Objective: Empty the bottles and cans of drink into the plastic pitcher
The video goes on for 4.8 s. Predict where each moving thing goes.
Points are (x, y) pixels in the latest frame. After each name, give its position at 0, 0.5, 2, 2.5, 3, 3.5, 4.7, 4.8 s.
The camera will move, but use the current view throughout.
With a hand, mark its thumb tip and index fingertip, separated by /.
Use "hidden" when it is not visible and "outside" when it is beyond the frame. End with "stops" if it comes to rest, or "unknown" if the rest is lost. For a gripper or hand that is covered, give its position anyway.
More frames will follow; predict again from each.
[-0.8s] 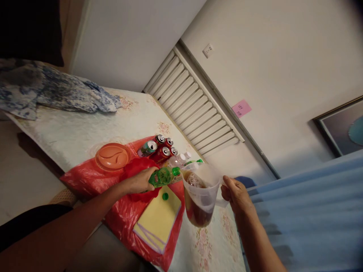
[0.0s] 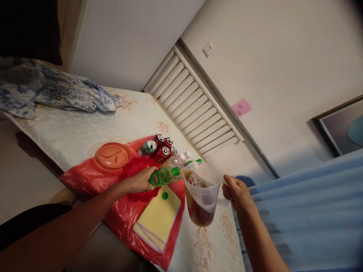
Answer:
clear plastic pitcher: (202, 195) (202, 195) (202, 195) (201, 195) (201, 194) (197, 195) (163, 167) (161, 167)
green tea bottle: (163, 177) (163, 176) (163, 177) (163, 177) (162, 177) (162, 177) (140, 143) (139, 142)
left hand: (152, 187)/(160, 175) (152, 187)/(159, 176) (151, 187)/(160, 175) (151, 187)/(160, 175) (151, 187)/(160, 175) (150, 187)/(159, 175) (144, 154)/(138, 143) (143, 154)/(137, 143)
right hand: (224, 174)/(230, 190) (224, 174)/(231, 189) (223, 174)/(230, 189) (221, 173)/(229, 189) (221, 173)/(228, 189) (220, 178)/(226, 194) (194, 171)/(190, 182) (189, 170)/(186, 182)

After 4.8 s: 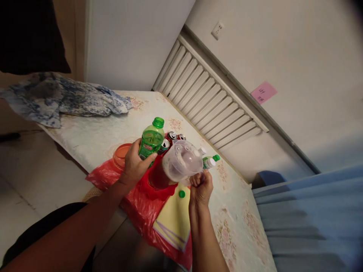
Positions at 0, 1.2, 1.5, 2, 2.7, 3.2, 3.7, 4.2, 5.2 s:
green tea bottle: (150, 141) (171, 206) (192, 238) (210, 270) outside outside outside outside outside
green bottle cap: (181, 193) (194, 213) (229, 239) outside outside outside outside outside outside
left hand: (155, 153)/(149, 142) (177, 222)/(167, 193) (198, 258)/(188, 221) outside/(205, 253) outside/(211, 260) outside/(211, 262) outside/(208, 260) outside/(209, 262) outside/(209, 263)
right hand: (206, 168)/(203, 181) (191, 214)/(191, 206) (222, 238)/(220, 225) outside outside outside outside outside outside/(268, 270)

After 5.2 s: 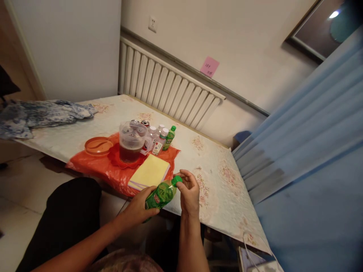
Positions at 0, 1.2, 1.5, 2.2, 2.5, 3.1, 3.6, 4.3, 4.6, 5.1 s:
green tea bottle: (161, 195) (172, 184) (174, 184) (172, 181) (172, 180) (176, 185) (194, 169) (187, 150) stops
green bottle cap: (178, 179) (184, 170) (192, 166) (189, 159) (188, 156) (194, 164) (207, 156) (196, 140) stops
left hand: (158, 209)/(159, 188) (165, 201)/(169, 178) (163, 203)/(168, 181) (164, 202)/(168, 182) (163, 201)/(169, 182) (166, 205)/(173, 185) (155, 172)/(156, 167) (153, 174)/(154, 169) stops
right hand: (176, 182)/(181, 172) (168, 191)/(174, 177) (174, 186)/(180, 175) (173, 190)/(176, 176) (174, 190)/(177, 176) (174, 194)/(177, 183) (191, 174)/(195, 171) (184, 152)/(190, 150) (183, 152)/(188, 149) (181, 156)/(187, 152)

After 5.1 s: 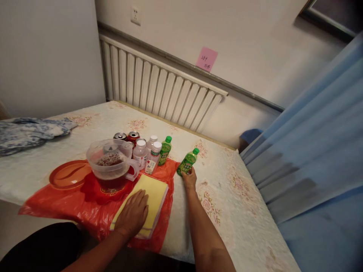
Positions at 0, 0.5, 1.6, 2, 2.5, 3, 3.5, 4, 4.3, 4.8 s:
right hand: (182, 171)/(189, 165) (180, 171)/(184, 168) (181, 171)/(186, 168) (181, 171)/(187, 167) (182, 180)/(187, 175) (180, 199)/(181, 191) (178, 204)/(177, 196) stops

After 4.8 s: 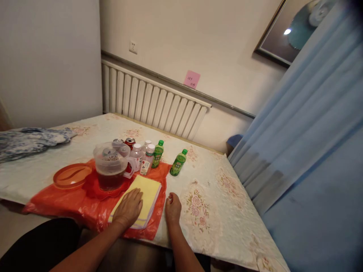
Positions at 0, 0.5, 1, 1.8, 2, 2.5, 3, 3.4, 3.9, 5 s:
green tea bottle: (158, 154) (158, 154) (158, 154) (158, 154) (158, 154) (158, 154) (159, 154) (165, 158) (152, 185) (147, 196)
green bottle cap: (161, 143) (161, 143) (161, 143) (161, 143) (161, 143) (161, 143) (161, 145) (173, 147) (154, 165) hidden
left hand: (140, 200)/(143, 193) (141, 200)/(143, 193) (140, 200)/(142, 193) (141, 196)/(143, 196) (140, 194)/(143, 196) (140, 195)/(145, 198) (140, 196)/(146, 197) (142, 195)/(148, 192) (142, 201)/(146, 178) (129, 211)/(139, 185)
right hand: (170, 200)/(169, 194) (170, 200)/(169, 193) (170, 200)/(169, 194) (169, 199)/(169, 193) (168, 198)/(168, 194) (166, 161)/(168, 156) (157, 145)/(157, 140) (170, 148)/(169, 144) (149, 167)/(148, 163) unknown

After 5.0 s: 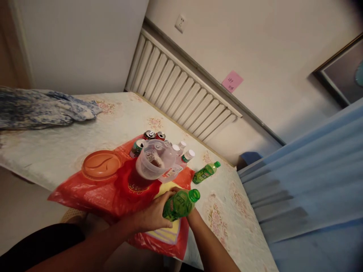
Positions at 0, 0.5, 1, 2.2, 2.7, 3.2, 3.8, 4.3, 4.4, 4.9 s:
clear plastic pitcher: (152, 164) (151, 164) (163, 158) (196, 182) stops
green tea bottle: (179, 206) (178, 206) (168, 188) (157, 167) stops
left hand: (169, 224)/(177, 193) (167, 232)/(178, 203) (156, 214)/(171, 183) (149, 182)/(153, 166) (147, 183)/(153, 167) stops

